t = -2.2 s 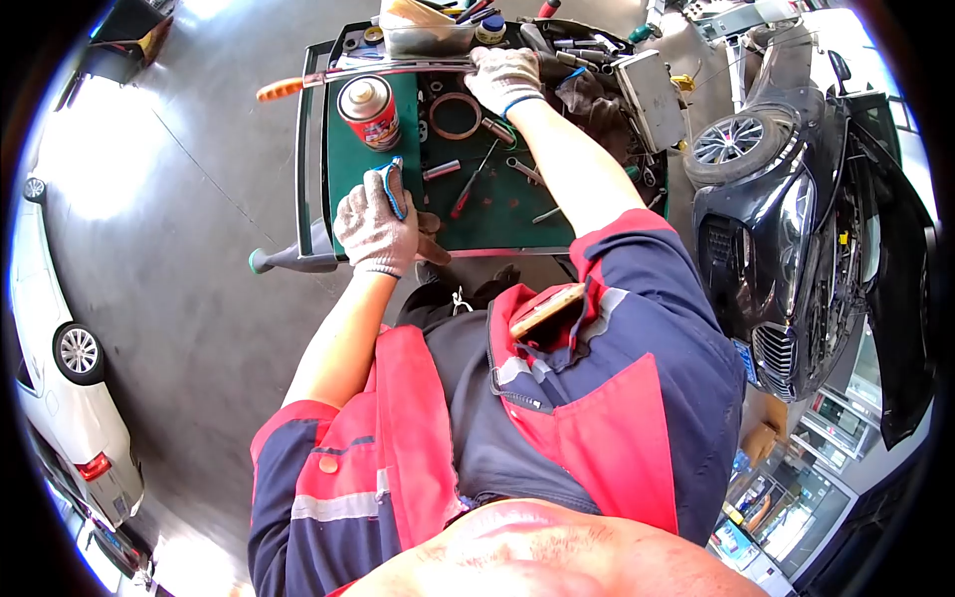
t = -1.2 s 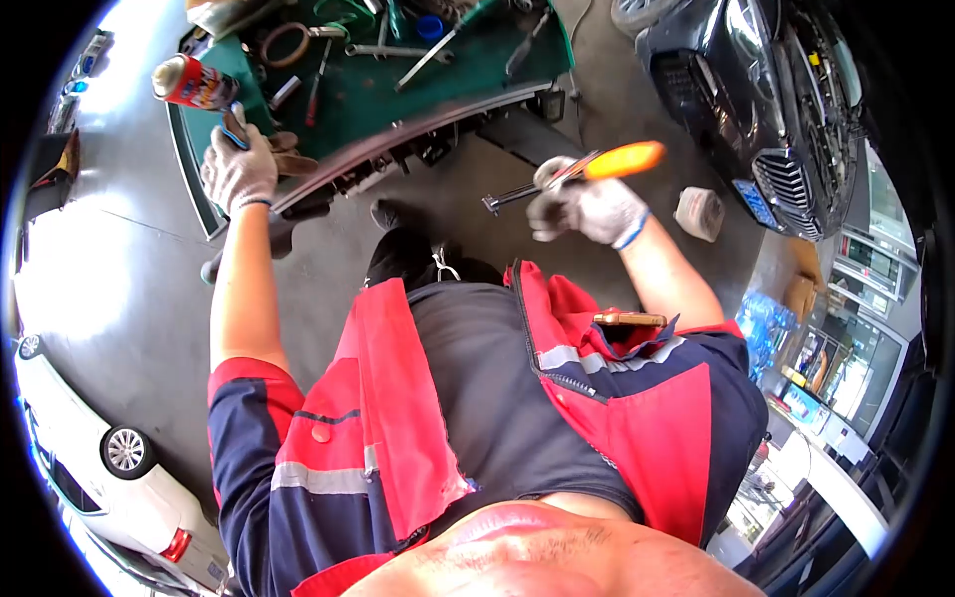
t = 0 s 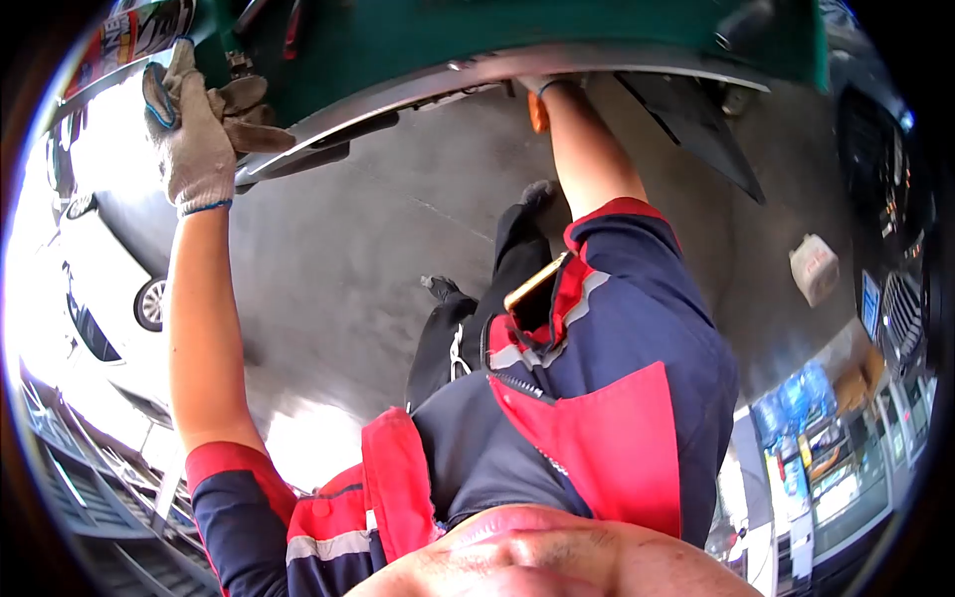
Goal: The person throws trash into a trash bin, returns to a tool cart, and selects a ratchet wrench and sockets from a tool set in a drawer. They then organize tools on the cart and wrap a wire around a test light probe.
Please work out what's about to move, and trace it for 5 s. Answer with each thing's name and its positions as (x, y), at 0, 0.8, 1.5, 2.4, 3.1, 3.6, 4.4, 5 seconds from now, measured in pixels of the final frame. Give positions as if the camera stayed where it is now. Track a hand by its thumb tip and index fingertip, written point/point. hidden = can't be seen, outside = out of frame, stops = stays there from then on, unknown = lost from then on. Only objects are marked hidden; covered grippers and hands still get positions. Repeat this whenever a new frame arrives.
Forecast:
spare work glove with blue cuff: (231, 112) (225, 110) (163, 101) hidden (163, 100) (163, 103) (162, 103) (172, 98)
left hand: (192, 76)/(181, 64) (193, 73)/(161, 73) (181, 89)/(144, 84) unknown
right hand: (529, 83)/(543, 90) (410, 206)/(405, 191) unknown

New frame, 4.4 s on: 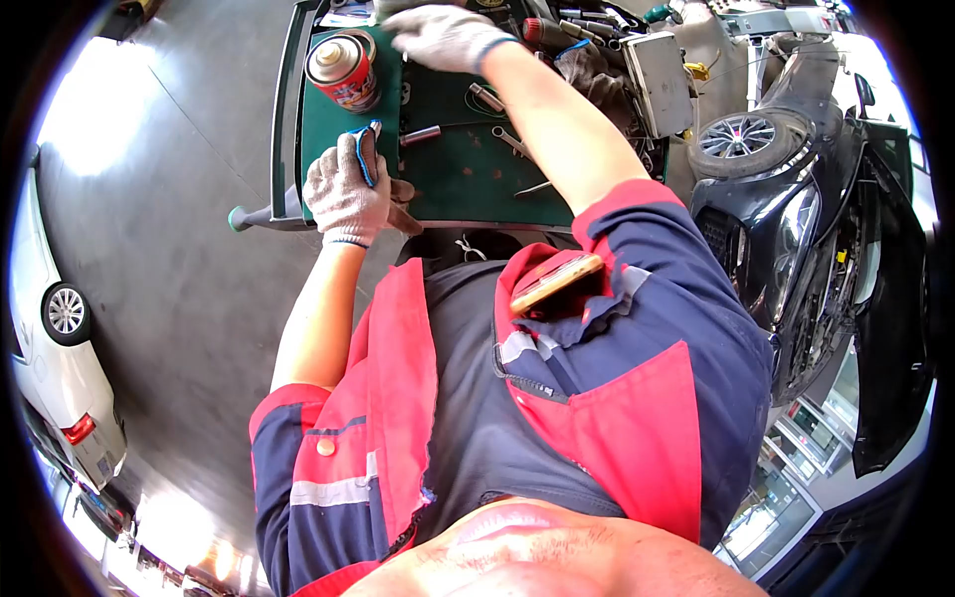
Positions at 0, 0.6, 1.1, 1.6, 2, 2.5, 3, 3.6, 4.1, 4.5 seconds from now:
thick chrome deep socket: (486, 99) (473, 77) (505, 114) (553, 178) (554, 230) (585, 263) (627, 308) (636, 379) (628, 374) (613, 368)
slim chrome deep socket: (419, 134) (419, 134) (454, 133) (549, 204) (547, 251) (575, 280) (609, 325) (628, 390) (623, 384) (609, 378)
spare work glove with blue cuff: (375, 167) (372, 166) (371, 165) (425, 141) (449, 134) (380, 160) (349, 159) stops
tool cart drawer with socket set: hidden hidden hidden hidden hidden hidden hidden (474, 224) (464, 225) (461, 250)
left hand: (377, 160)/(358, 135) (379, 162)/(354, 134) (379, 160)/(357, 132) (434, 150)/(431, 116) (441, 134)/(455, 108) (383, 177)/(387, 144) (436, 245)/(432, 229) (419, 216)/(420, 201) (395, 216)/(401, 219) (410, 289)/(411, 282)
right hand: (404, 39)/(391, 29) (464, 93)/(468, 80) (465, 154)/(451, 143) (623, 155)/(544, 136) (632, 214)/(552, 185) (653, 254)/(587, 223) (648, 310)/(625, 277) (636, 400)/(629, 351) (627, 397)/(617, 351) (616, 386)/(599, 350)

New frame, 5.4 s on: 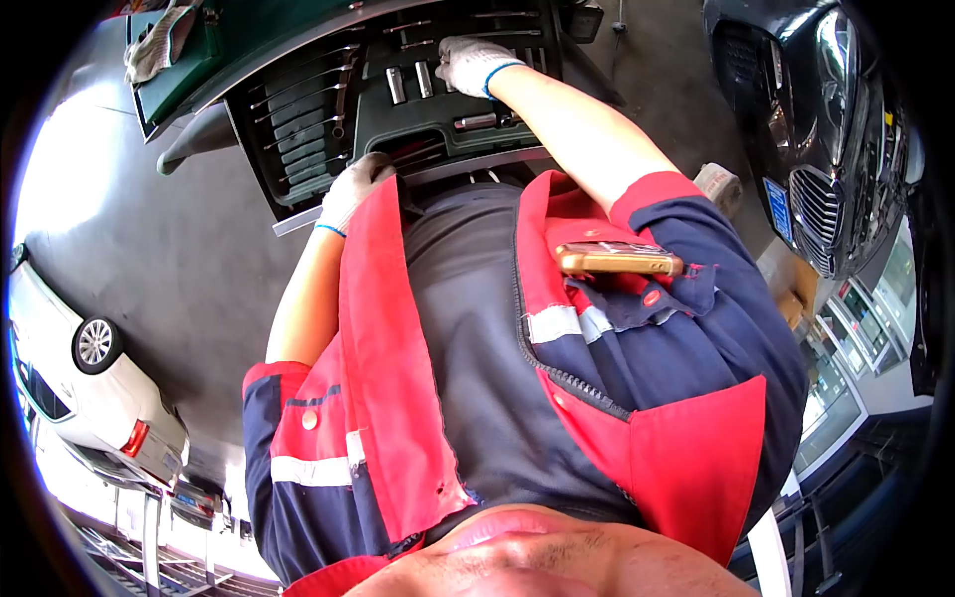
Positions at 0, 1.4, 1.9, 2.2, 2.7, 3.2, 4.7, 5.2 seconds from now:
tool cart drawer with socket set: (400, 119) (402, 66) (380, 32) (380, 32) hidden hidden hidden hidden
left hand: (390, 169)/(384, 158) (349, 114)/(338, 102) (208, 68)/(194, 51) (183, 10)/outside (205, 3)/outside (210, 1)/outside (210, 3)/outside (211, 11)/outside
right hand: (436, 72)/(447, 61) outside unknown

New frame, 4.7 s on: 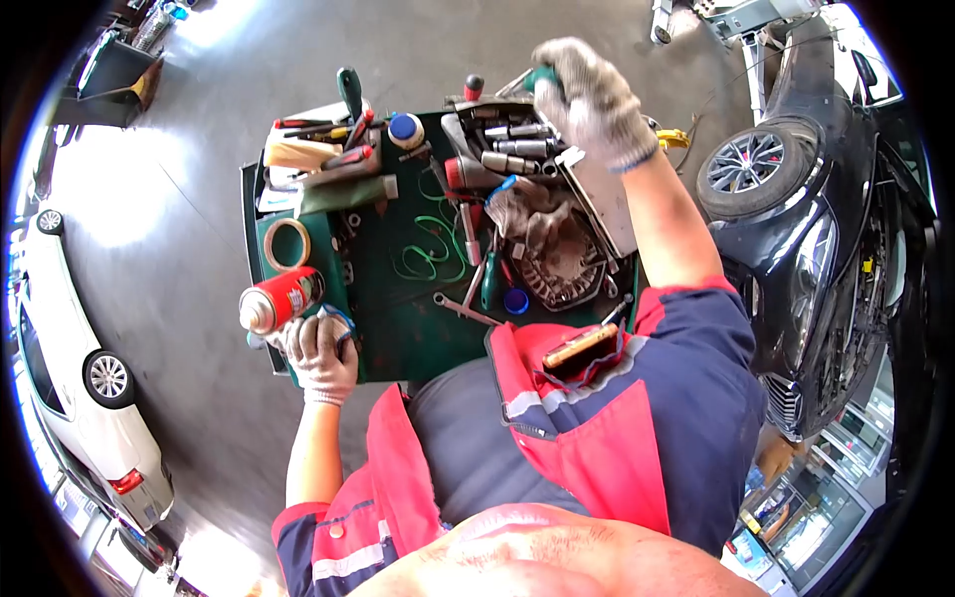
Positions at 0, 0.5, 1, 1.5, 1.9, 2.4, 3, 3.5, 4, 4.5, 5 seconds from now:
long green-handled screwdriver: (534, 78) (531, 73) (512, 81) (496, 88) stops
test light with green wire: (430, 246) (430, 246) (430, 246) (430, 246) (430, 246) (378, 301) (362, 288) (353, 346) (366, 322) (373, 347) (415, 382)
left hand: (344, 342)/(329, 317) (341, 341)/(328, 314) (342, 340)/(328, 312) (342, 338)/(328, 313) (347, 349)/(324, 325) (372, 410)/(372, 371) (350, 391)/(355, 376) (322, 407)/(320, 402) (341, 416)/(345, 412) (350, 416)/(353, 408) (380, 446)/(380, 444)
right hand: (543, 81)/(543, 58) (548, 79)/(545, 56) (492, 79)/(503, 72) (433, 198)/(429, 184) (416, 178)/(409, 152) (376, 419)/(339, 390) (420, 401)/(435, 383) (398, 446)/(392, 434) (395, 397)/(391, 376) (412, 430)/(415, 415) (393, 416)/(386, 400)

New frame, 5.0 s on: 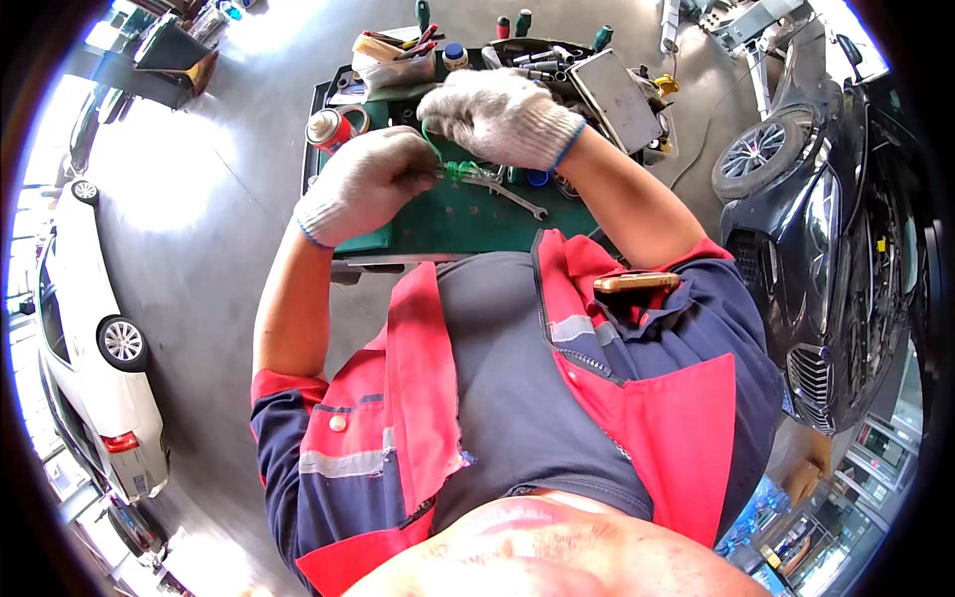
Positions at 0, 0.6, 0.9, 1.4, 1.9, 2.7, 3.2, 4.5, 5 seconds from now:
test light with green wire: (455, 172) (379, 81) (341, 87) (303, 99) (305, 98) hidden hidden (348, 112) (296, 130)
left hand: (420, 172)/(423, 159) (367, 111)/(370, 95) (335, 109)/(365, 85) (317, 119)/(337, 81) (320, 122)/(339, 87) (85, 162)/(109, 70) unknown
right hand: (441, 131)/(437, 126) (427, 139)/(422, 140) (429, 131)/(422, 123) (408, 129)/(401, 129) (415, 126)/(404, 122) outside unknown

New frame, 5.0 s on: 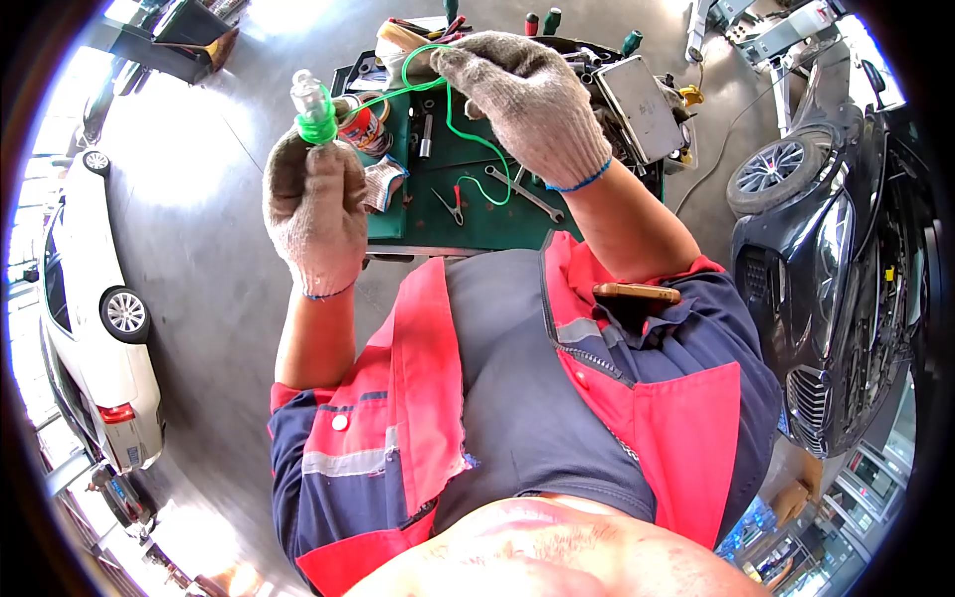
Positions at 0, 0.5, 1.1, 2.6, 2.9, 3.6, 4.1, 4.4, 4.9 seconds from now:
test light with green wire: (315, 118) (278, 107) (384, 128) (386, 113) (383, 118) (404, 138) (437, 120) (480, 84) (542, 100)
left hand: (321, 147)/(323, 116) (289, 134)/(323, 103) (365, 153)/(366, 132) (381, 147)/(375, 133) (374, 149)/(370, 133) (381, 159)/(386, 142) (395, 165)/(391, 158) (372, 158)/(362, 126) (344, 158)/(336, 132)
right hand: (445, 70)/(436, 71) (494, 82)/(463, 78) (448, 85)/(446, 74) (409, 172)/(401, 129) (408, 186)/(391, 150) (407, 169)/(396, 151) (433, 146)/(425, 123) (514, 77)/(484, 62) (598, 14)/(562, 4)

